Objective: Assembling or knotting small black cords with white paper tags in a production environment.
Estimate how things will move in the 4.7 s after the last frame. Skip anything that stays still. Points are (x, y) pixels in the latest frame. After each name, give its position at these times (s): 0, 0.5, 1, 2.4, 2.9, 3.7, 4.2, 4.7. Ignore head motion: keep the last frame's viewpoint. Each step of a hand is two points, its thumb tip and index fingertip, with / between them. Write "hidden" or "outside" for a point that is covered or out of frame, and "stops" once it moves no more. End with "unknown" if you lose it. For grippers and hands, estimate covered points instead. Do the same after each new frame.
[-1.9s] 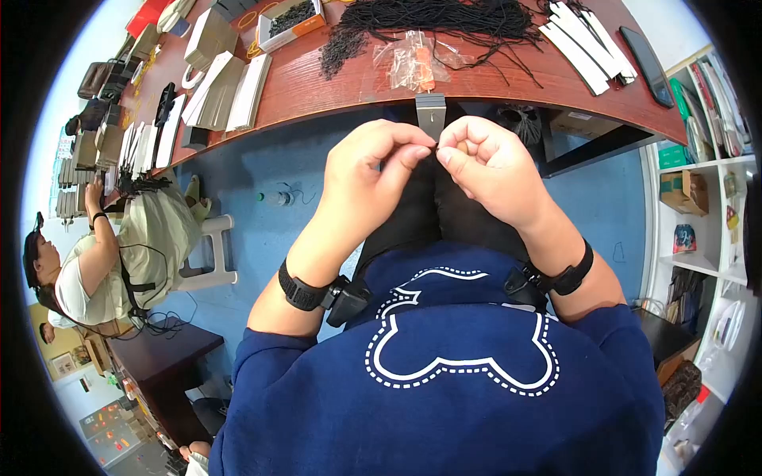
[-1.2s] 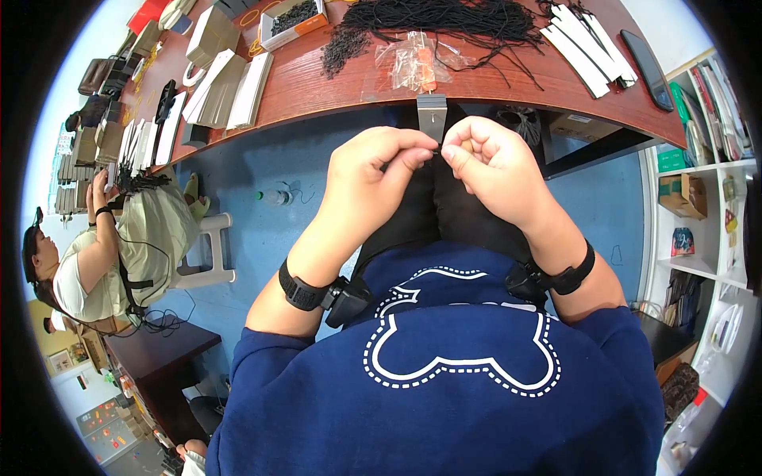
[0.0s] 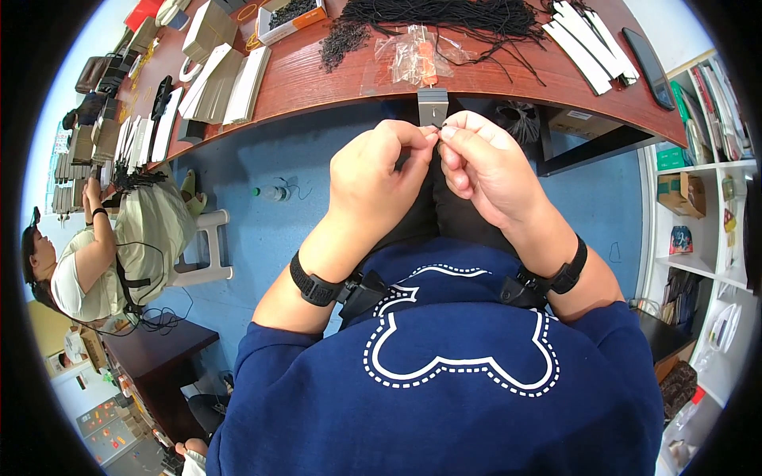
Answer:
short black cord: (438, 130) (438, 131) (437, 127) (435, 159) (426, 176) (429, 143) (425, 155) (431, 153)
left hand: (426, 139)/(415, 138) (424, 139)/(414, 139) (426, 141)/(416, 144) (415, 154)/(419, 152) (429, 181)/(425, 179) (421, 156)/(415, 155) (423, 163)/(422, 159) (426, 158)/(427, 154)
right hand: (449, 127)/(445, 137) (450, 132)/(448, 143) (449, 127)/(443, 137) (452, 167)/(455, 163) (443, 175)/(436, 168) (436, 142)/(435, 141) (440, 160)/(441, 155) (438, 160)/(433, 149)

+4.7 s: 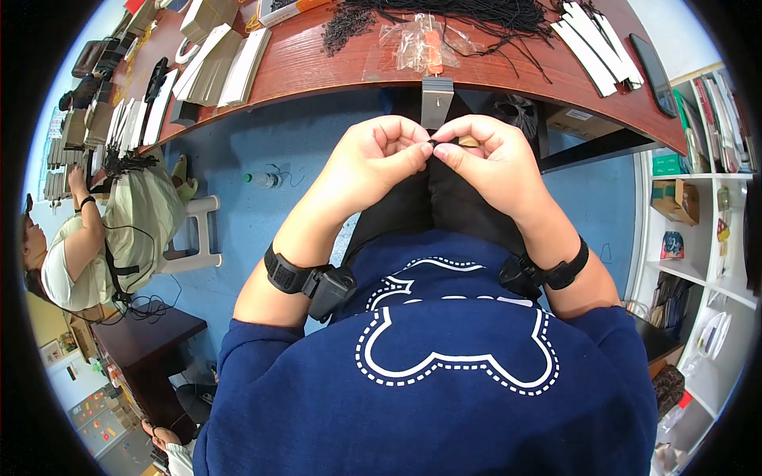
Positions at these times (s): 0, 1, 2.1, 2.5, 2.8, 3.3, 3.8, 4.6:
short black cord: (433, 143) (436, 140) (436, 138) (435, 152) (431, 149) (440, 113) stops
left hand: (429, 148)/(429, 144) (425, 143)/(427, 134) (423, 135)/(421, 125) (421, 147)/(426, 127) (418, 156)/(418, 150) (426, 163)/(425, 159) (421, 129)/(420, 97) (424, 119)/(418, 102)
right hand: (440, 151)/(436, 140) (443, 139)/(440, 137) (445, 138)/(443, 142) (432, 145)/(427, 146) (457, 132)/(444, 146) (447, 118)/(439, 115) (454, 127)/(451, 102) (454, 123)/(450, 112)

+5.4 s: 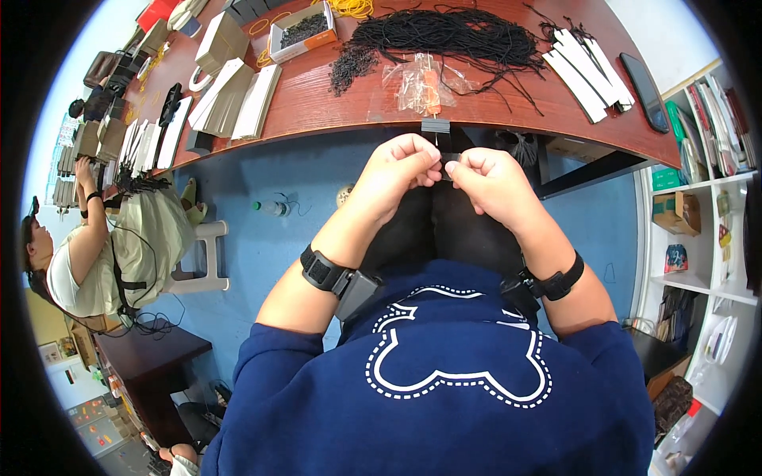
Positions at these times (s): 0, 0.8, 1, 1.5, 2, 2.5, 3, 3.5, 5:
short black cord: (443, 162) (443, 206) (446, 211) (438, 211) (576, 60) hidden hidden hidden hidden
long white paper tag: (444, 169) (475, 213) (481, 223) (496, 247) (580, 66) (614, 84) stops
long white paper tag: hidden hidden hidden hidden (233, 75) (218, 73) (435, 167) (435, 156) (434, 146)
left hand: (436, 151)/(437, 155) (433, 219)/(434, 207) (438, 209)/(428, 210) (419, 172)/(418, 179) (242, 68)/(236, 60) (220, 84)/(206, 78) (430, 164)/(433, 165) (432, 148)/(425, 153) (347, 51)/(357, 51)
right hand: (448, 167)/(458, 185) (432, 220)/(426, 203) (438, 204)/(426, 183) (438, 221)/(460, 213) (569, 57)/(586, 52) (549, 73)/(550, 46) (440, 159)/(441, 151) (485, 121)/(493, 119) (599, 178)/(593, 185)

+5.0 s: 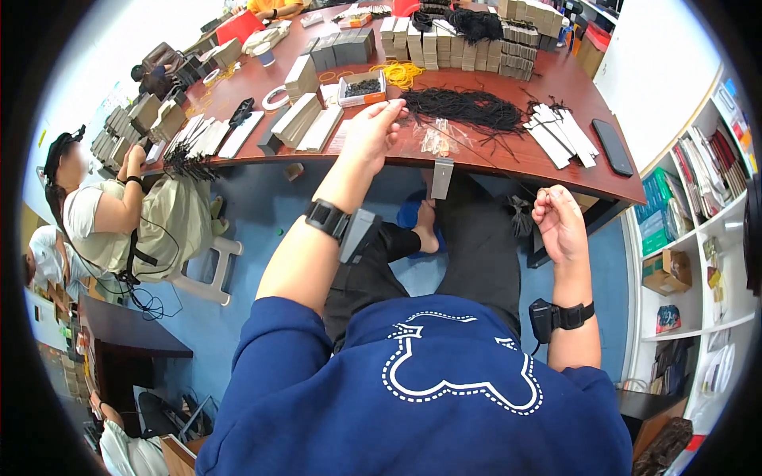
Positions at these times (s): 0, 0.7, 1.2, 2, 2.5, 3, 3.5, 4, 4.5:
short black cord: (548, 199) (441, 196) (442, 203) (440, 213) (446, 191) (444, 200) (447, 199) (455, 198) (453, 194)
left hand: (398, 104)/(403, 106) (441, 200)/(446, 195) (440, 204)/(442, 205) (435, 201)/(439, 193) (430, 181)/(437, 179) (441, 190)/(441, 194) (441, 201)/(444, 185) (401, 127)/(400, 124) (396, 121)/(395, 118)
right hand: (554, 192)/(550, 198) (465, 189)/(449, 198) (460, 199)/(449, 204) (446, 196)/(442, 206) (454, 191)/(451, 200) (449, 194)/(444, 203) (454, 194)/(450, 201) (459, 195)/(457, 199) (458, 195)/(456, 200)

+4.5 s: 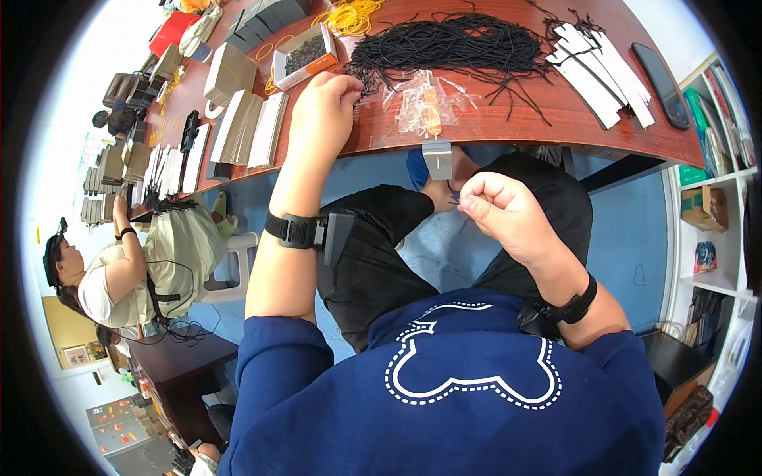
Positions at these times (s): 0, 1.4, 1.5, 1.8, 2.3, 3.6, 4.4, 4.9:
short black cord: (456, 201) (462, 184) (462, 185) (456, 190) (458, 194) (459, 197) (450, 208) (443, 189)
left hand: (356, 91)/(354, 86) (377, 120)/(370, 116) (392, 131)/(382, 128) (443, 195)/(424, 196) (447, 198)/(429, 205) (449, 203)/(434, 206) (442, 200)/(448, 183) (446, 195)/(450, 179)

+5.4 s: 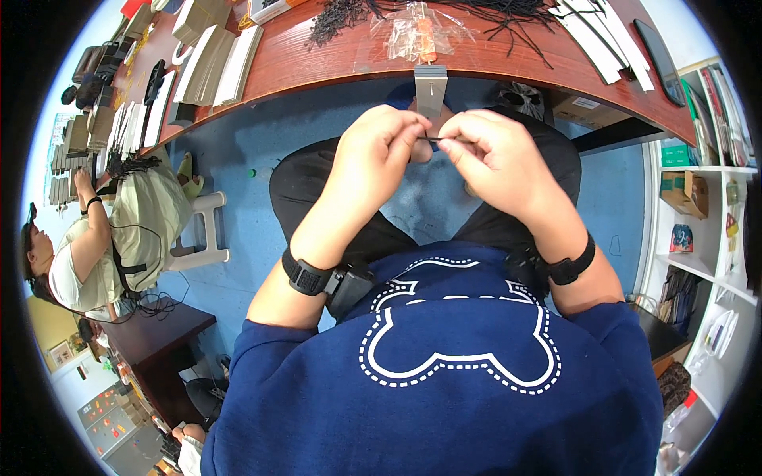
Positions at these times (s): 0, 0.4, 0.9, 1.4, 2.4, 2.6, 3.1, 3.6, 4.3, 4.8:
short black cord: (432, 139) (428, 172) (429, 172) (431, 151) (437, 150) (438, 144) (434, 154) (432, 161) (432, 165) (436, 157)
left hand: (420, 128)/(420, 130) (431, 184)/(433, 185) (435, 180)/(427, 183) (430, 157)/(428, 159) (423, 157)/(417, 153) (429, 152)/(421, 149) (428, 152)/(430, 141) (420, 145)/(422, 142) (417, 139)/(431, 132) (425, 164)/(424, 152)
right hand: (442, 152)/(445, 151) (441, 170)/(445, 161) (438, 171)/(434, 166) (447, 154)/(447, 147) (442, 158)/(443, 154) (443, 145)/(448, 147) (438, 154)/(437, 148) (439, 153)/(432, 155) (439, 161)/(436, 159) (445, 152)/(445, 160)

